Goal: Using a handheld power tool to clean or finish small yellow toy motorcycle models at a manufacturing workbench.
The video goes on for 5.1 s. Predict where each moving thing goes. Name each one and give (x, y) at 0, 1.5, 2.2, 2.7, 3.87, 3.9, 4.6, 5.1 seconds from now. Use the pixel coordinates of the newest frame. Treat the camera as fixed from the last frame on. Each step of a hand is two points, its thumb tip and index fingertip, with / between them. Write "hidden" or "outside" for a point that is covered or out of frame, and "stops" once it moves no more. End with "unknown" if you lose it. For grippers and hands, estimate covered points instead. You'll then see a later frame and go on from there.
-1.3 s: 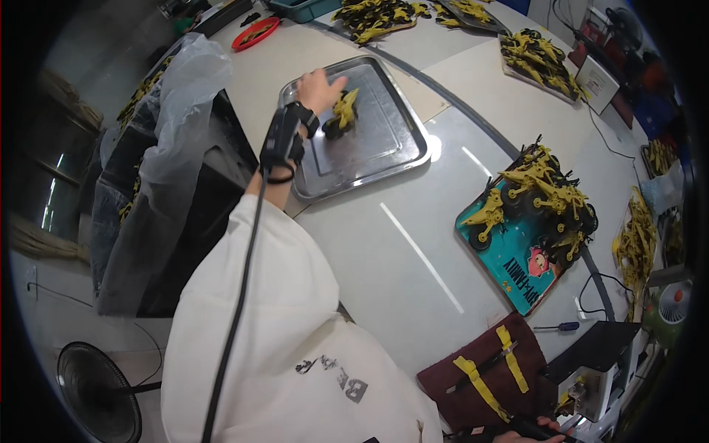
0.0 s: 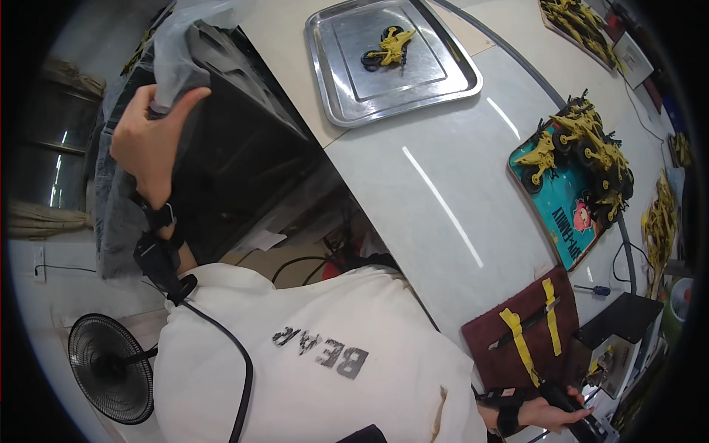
black electric screwdriver: (574, 412) (565, 421) (563, 419) (560, 421) (562, 420) (563, 419) (606, 430) (582, 413)
black bin with clear plastic liner: (194, 138) (211, 128) (389, 66) stops
yellow toy motorcycle: (574, 125) (574, 125) (574, 125) (587, 145) (531, 333) (529, 331) (545, 331) (543, 331)
left hand: (203, 86)/(159, 99) (205, 72)/(175, 79) (453, 103)/(446, 63) (562, 153)/(598, 131) (498, 338)/(552, 338) (499, 336)/(549, 336) (511, 346)/(565, 318) (510, 347)/(566, 319)
right hand: (590, 405)/(582, 397) (582, 414)/(581, 404) (578, 420)/(587, 410) (572, 423)/(580, 416) stops

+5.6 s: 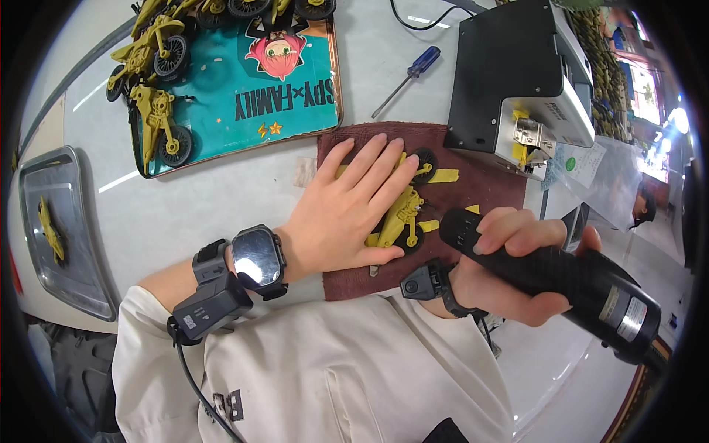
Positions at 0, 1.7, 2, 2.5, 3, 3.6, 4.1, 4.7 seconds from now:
black electric screwdriver: (554, 277) (567, 276) (569, 233) (629, 204) (585, 245) (579, 184) (630, 217) (523, 334)
yellow toy motorcycle: (400, 206) (401, 207) (398, 206) (402, 206) (402, 201) (400, 199) (406, 193) (404, 192)
left hand: (396, 249)/(414, 159) (386, 241)/(411, 156) (377, 239)/(410, 159) (392, 259)/(413, 158) (388, 248)/(408, 155) (389, 249)/(420, 169) (389, 239)/(412, 153) (388, 237)/(415, 155)
right hand: (562, 332)/(595, 226) (554, 318)/(598, 199) (499, 256)/(551, 159) (650, 184)/(650, 169) (600, 294)/(621, 184) (563, 180)/(573, 128) (643, 195)/(650, 180) (444, 352)/(546, 271)

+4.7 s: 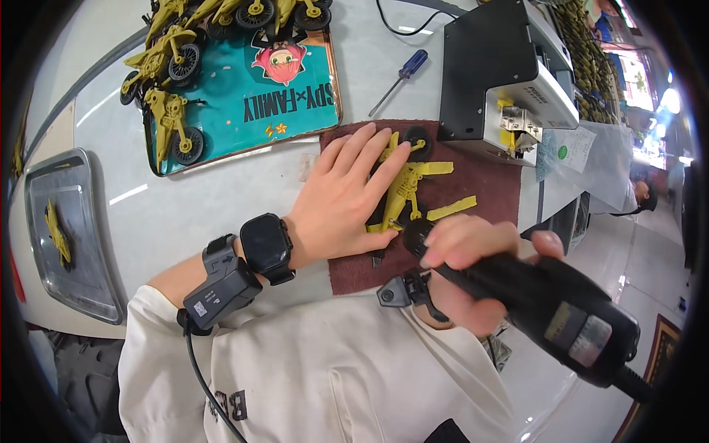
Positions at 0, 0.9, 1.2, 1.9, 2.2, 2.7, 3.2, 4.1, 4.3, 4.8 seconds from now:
black electric screwdriver: (526, 293) (616, 184) (552, 292) (535, 278) (527, 276) (549, 199) (534, 198) (629, 209) (623, 187) (596, 239)
yellow toy motorcycle: (401, 183) (400, 182) (398, 183) (401, 184) (397, 178) (61, 219) stops
yellow toy motorcycle: (162, 55) (162, 55) (162, 55) (162, 55) (162, 55) (162, 55) (162, 55) (162, 55) (172, 72) (387, 176)
left hand: (389, 229)/(409, 147) (384, 224)/(412, 146) (382, 224)/(417, 156) (383, 224)/(420, 155) (384, 225)/(413, 157) (77, 216)/(44, 223) (177, 176)/(191, 104) (239, 145)/(256, 84) (224, 163)/(222, 99) (394, 254)/(422, 198)
right hand: (451, 322)/(540, 230) (632, 161)/(633, 148) (560, 345)/(608, 251) (530, 312)/(563, 234) (520, 297)/(543, 227) (565, 190)/(558, 164) (550, 192)/(543, 160) (639, 197)/(642, 169) (621, 166)/(629, 139) (621, 255)/(621, 191)

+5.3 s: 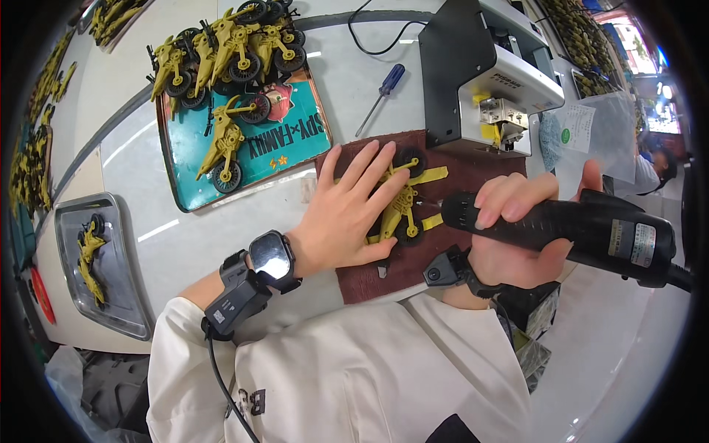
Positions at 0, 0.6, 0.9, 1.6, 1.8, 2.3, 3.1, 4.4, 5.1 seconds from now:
black electric screwdriver: (559, 226) (528, 198) (525, 194) (583, 224) (546, 228) (521, 189) (579, 195) (629, 181) (525, 274)
yellow toy motorcycle: (395, 202) (391, 199) (393, 198) (395, 199) (389, 198) (386, 197) (388, 199) (397, 190) (386, 190)
left hand: (390, 238)/(403, 170) (387, 240)/(401, 169) (389, 240)/(401, 163) (392, 237)/(394, 154) (389, 236)/(387, 153) (389, 235)/(389, 156) (390, 237)/(387, 155) (392, 233)/(400, 165) (392, 237)/(395, 155)
right hand: (579, 265)/(589, 155) (511, 231)/(531, 135) (484, 224)/(508, 137) (614, 308)/(613, 156) (572, 322)/(570, 137) (546, 276)/(512, 105) (604, 285)/(584, 109) (668, 231)/(653, 135) (500, 315)/(547, 206)

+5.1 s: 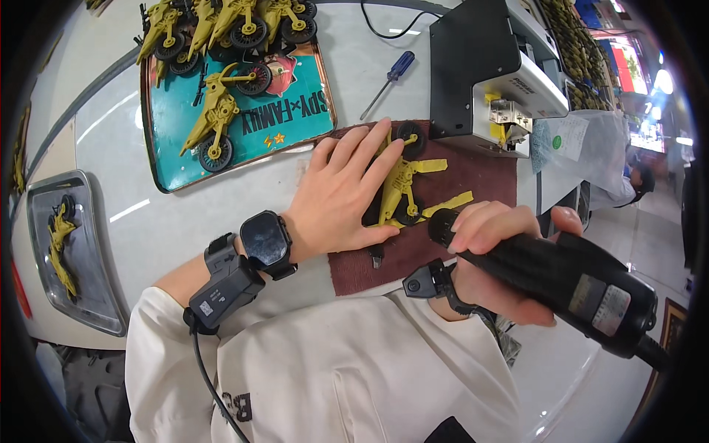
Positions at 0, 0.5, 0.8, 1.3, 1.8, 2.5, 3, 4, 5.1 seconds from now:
black electric screwdriver: (545, 275) (536, 258) (618, 228) (539, 302) (519, 272) (549, 190) (550, 202) (581, 254) (545, 201)
yellow toy motorcycle: (395, 179) (395, 176) (393, 177) (390, 180) (391, 181) (106, 177) (45, 209) stops
yellow toy motorcycle: (216, 112) (216, 112) (216, 112) (216, 112) (216, 112) (216, 112) (208, 107) (389, 178) (393, 181)
right hand: (520, 312)/(568, 213) (499, 325)/(509, 190) (635, 301)/(652, 182) (531, 381)/(597, 231) (447, 335)/(502, 205) (556, 177)/(562, 156) (579, 229)/(558, 164) (582, 337)/(610, 194) (553, 291)/(552, 140)

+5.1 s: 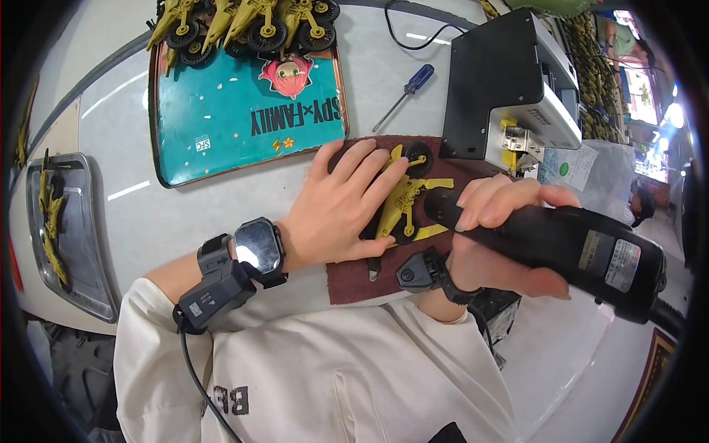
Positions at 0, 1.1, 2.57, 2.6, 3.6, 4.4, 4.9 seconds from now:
black electric screwdriver: (548, 240) (567, 266) (568, 215) (567, 211) (621, 230) (531, 291) (598, 285)
right hand: (543, 325)/(563, 181) (578, 356)/(617, 200) (591, 301)/(589, 154) (590, 294)/(586, 148) (649, 280)/(648, 201) (517, 358)/(551, 234) (609, 346)/(641, 240)

